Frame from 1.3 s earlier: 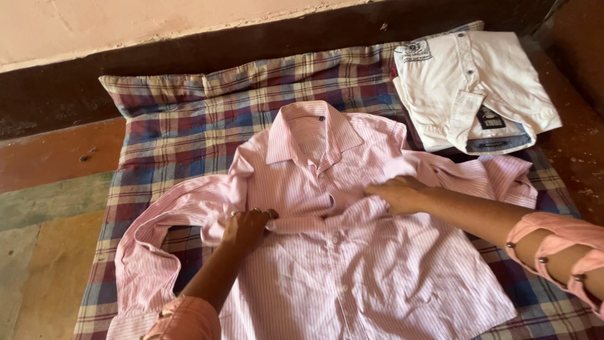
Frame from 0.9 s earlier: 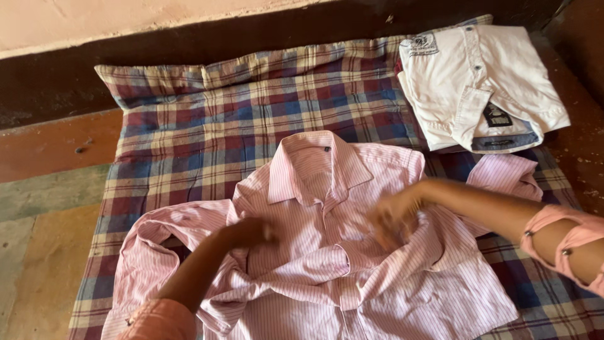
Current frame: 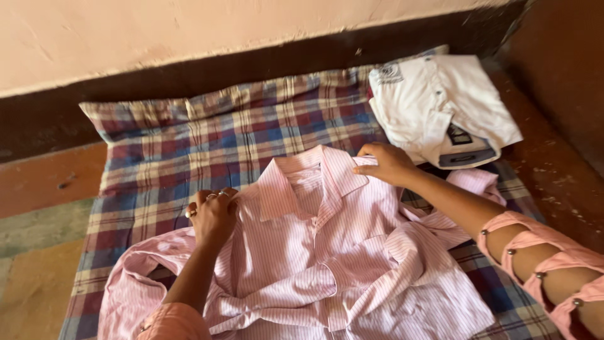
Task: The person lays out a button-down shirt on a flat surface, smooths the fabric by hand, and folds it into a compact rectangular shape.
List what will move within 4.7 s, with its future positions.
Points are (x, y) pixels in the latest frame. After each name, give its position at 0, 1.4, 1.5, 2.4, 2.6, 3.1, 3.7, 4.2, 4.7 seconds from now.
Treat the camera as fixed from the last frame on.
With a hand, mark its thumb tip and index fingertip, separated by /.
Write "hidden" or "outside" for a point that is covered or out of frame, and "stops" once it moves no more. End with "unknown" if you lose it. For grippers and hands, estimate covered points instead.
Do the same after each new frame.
pink striped button-down shirt: (321, 274) (300, 282) (294, 283) (107, 123) (169, 214) (197, 241) (303, 243) (309, 257) (298, 237)
left hand: (237, 200)/(234, 194) (149, 266)/(146, 256) (162, 252)/(176, 250) outside/(15, 74) (118, 247)/(93, 225) (117, 280)/(117, 221) (314, 282)/(314, 236) (282, 241)/(273, 206) (226, 246)/(204, 216)
right hand: (354, 172)/(361, 159) (360, 166)/(365, 165) (338, 176)/(338, 180) (212, 23)/(186, 25) (265, 122)/(261, 127) (315, 196)/(277, 161) (423, 186)/(407, 185) (354, 245)/(334, 215) (345, 255)/(348, 223)

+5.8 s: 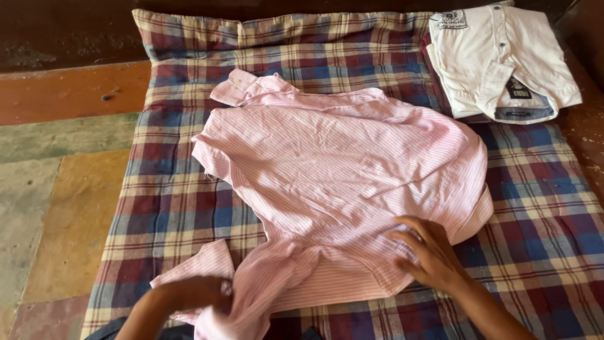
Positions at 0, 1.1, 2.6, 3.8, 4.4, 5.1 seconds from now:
pink striped button-down shirt: (340, 189) (363, 219) (283, 207) (316, 201) (318, 186) (309, 189)
left hand: (210, 264)/(208, 247) (277, 291)/(287, 281) (165, 245)/(129, 237) (244, 176)/(227, 161) (244, 176)/(230, 163) (258, 91)/(249, 92)
right hand: (391, 263)/(389, 234) (535, 304)/(495, 282) (281, 135)/(288, 92) (360, 143)/(369, 122) (378, 137)/(385, 121) (390, 114)/(404, 96)

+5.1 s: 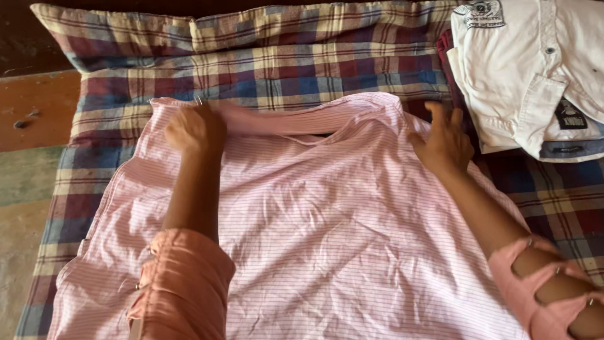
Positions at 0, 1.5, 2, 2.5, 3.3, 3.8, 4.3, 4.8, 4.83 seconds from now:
pink striped button-down shirt: (302, 241) (301, 225) (291, 235) (304, 235) (305, 257) (304, 254) (318, 253) (323, 255) (328, 258)
left hand: (227, 104)/(214, 103) (251, 182)/(231, 153) (345, 212)/(330, 178) (343, 216)/(326, 183) (396, 327)/(384, 289) (352, 304)/(338, 264) (239, 307)/(196, 288) (227, 303)/(208, 266) (223, 308)/(204, 269)
right hand: (411, 135)/(432, 109) (446, 176)/(459, 151) (503, 188)/(534, 182) (462, 227)/(479, 193) (551, 279)/(584, 260) (483, 254)/(499, 220) (424, 240)/(431, 207) (422, 247)/(423, 215) (422, 247)/(423, 215)

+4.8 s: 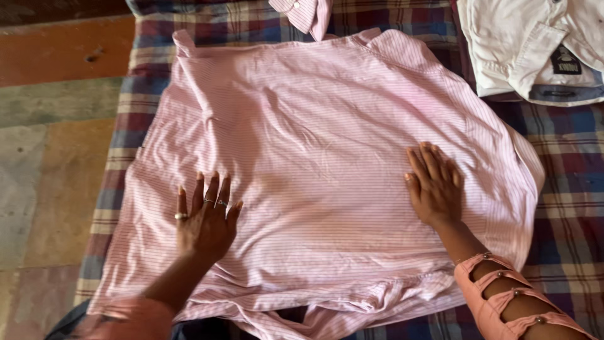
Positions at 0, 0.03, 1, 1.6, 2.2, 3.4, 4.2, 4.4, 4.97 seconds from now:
pink striped button-down shirt: (321, 175) (324, 177) (322, 176) (322, 181) (322, 170) (304, 167) (307, 178) (300, 181) (293, 179)
left hand: (239, 204)/(226, 175) (236, 205)/(223, 176) (128, 249)/(116, 249) (110, 306)/(102, 309) (135, 283)/(125, 268) (92, 188)/(79, 183) (252, 213)/(248, 184) (280, 203)/(269, 174) (283, 196)/(270, 169)
right hand: (408, 176)/(411, 149) (408, 176)/(412, 149) (262, 300)/(261, 274) (244, 315)/(241, 302) (247, 291)/(251, 280) (314, 188)/(325, 160) (329, 187)/(338, 158) (354, 200)/(357, 169) (494, 193)/(529, 190)

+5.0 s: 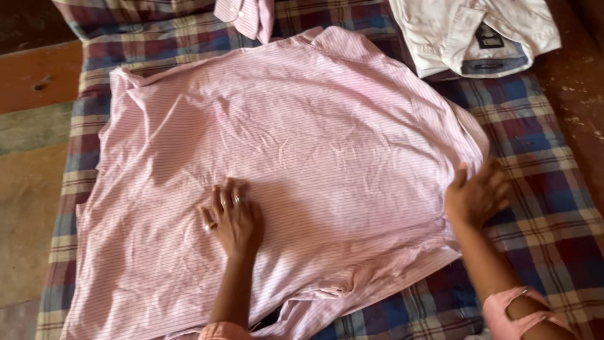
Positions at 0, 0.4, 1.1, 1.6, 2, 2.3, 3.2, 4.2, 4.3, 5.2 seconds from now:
pink striped button-down shirt: (269, 179) (272, 173) (274, 171) (279, 161) (280, 156) (284, 154) (274, 162) (270, 154) stops
left hand: (261, 196)/(245, 173) (311, 183)/(300, 161) (287, 149)/(275, 123) (289, 145)/(277, 118) (283, 118)/(275, 92) (283, 121)/(273, 96) (161, 117)/(127, 108) (182, 83)/(175, 64) (173, 79)/(174, 74) (153, 154)/(131, 172)
right hand: (457, 167)/(487, 160) (479, 160)/(491, 165) (427, 145)/(441, 117) (387, 97)/(392, 72) (383, 101)/(389, 77) (370, 88)/(375, 69) (291, 106)/(287, 82) (284, 104)/(284, 82) (284, 105)/(284, 88) (288, 106)/(284, 86)

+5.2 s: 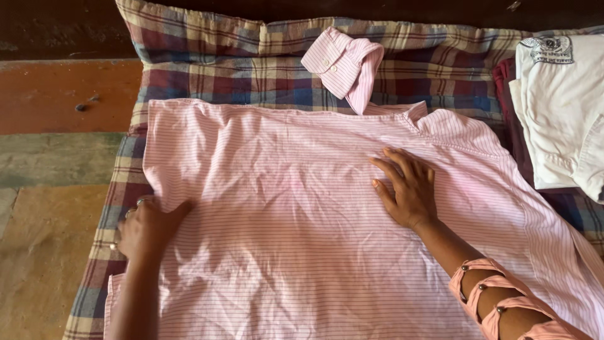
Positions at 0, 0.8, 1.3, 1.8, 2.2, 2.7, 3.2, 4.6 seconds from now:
pink striped button-down shirt: (344, 241) (342, 239) (335, 244) (346, 261) (354, 274) (354, 286) (351, 282) (361, 273)
left hand: (194, 208)/(161, 224) (250, 248)/(246, 210) (171, 285)/(148, 254) (143, 289)/(109, 290) (123, 300)/(86, 303) outside/(124, 316) (137, 309)/(114, 303) (251, 270)/(233, 234)
right hand: (375, 184)/(375, 160) (374, 181)/(373, 159) (374, 180)/(373, 157) (343, 237)/(348, 204) (327, 271)/(327, 240) (327, 269)/(327, 241) (327, 269)/(327, 240) (401, 258)/(402, 225)

